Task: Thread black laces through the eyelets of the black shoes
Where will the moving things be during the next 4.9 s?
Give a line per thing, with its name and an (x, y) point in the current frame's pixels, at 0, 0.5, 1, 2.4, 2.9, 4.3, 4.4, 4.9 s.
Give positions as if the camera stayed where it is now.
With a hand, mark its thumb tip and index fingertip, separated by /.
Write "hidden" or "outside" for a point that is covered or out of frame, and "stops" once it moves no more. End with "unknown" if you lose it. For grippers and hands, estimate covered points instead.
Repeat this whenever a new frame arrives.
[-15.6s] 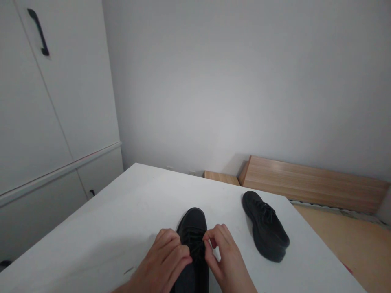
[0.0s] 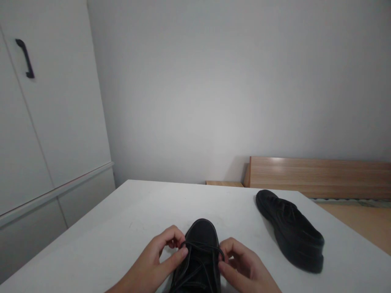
black shoelace: (202, 255) (201, 248) (201, 246) (197, 247) (199, 247) (201, 235) (200, 242) (201, 228)
left hand: (188, 246)/(182, 251) (187, 245)/(181, 244) (183, 229)/(181, 240) (185, 232)/(178, 241) (186, 234)/(179, 247) (173, 231)/(174, 238) (178, 241)/(177, 246) (146, 222)/(144, 230)
right hand: (220, 259)/(219, 261) (224, 252)/(222, 248) (235, 235)/(228, 244) (252, 229)/(237, 254) unknown

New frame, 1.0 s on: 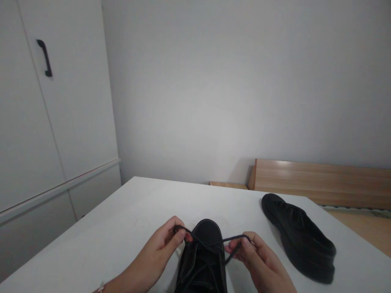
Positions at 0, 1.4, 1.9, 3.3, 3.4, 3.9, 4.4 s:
black shoelace: (207, 247) (204, 247) (205, 247) (207, 236) (206, 242) (207, 228) (34, 274)
left hand: (190, 228)/(186, 239) (192, 231)/(184, 239) (192, 233)/(185, 245) (179, 229)/(180, 236) (184, 240)/(183, 245) (153, 218)/(151, 226) (106, 227)/(103, 242)
right hand: (242, 238)/(234, 246) (260, 233)/(244, 257) unknown

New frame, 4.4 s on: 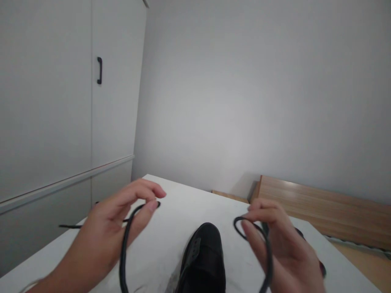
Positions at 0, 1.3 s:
black shoelace: (130, 224) (90, 261)
left hand: (161, 207)/(154, 217) (53, 272)/(74, 261)
right hand: (246, 223)/(246, 226) (201, 288)/outside

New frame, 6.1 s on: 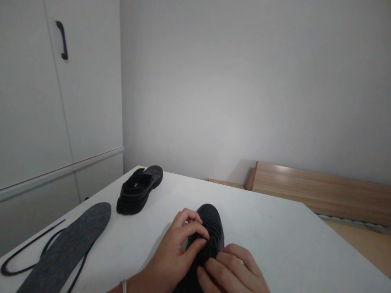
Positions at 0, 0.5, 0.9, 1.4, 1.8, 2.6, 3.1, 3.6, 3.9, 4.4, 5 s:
black shoelace: (210, 240) (211, 244) (205, 239) (207, 234) (207, 232) (211, 241) (207, 234) (207, 232) stops
left hand: (203, 238)/(209, 243) (202, 239)/(200, 247) (188, 207)/(194, 225) (199, 225)/(197, 232) (198, 220)/(194, 219) (197, 224)/(198, 228) (195, 224)/(198, 228) (194, 218)/(189, 218) (189, 213)/(188, 216) (193, 211)/(187, 232) (197, 221)/(199, 224)

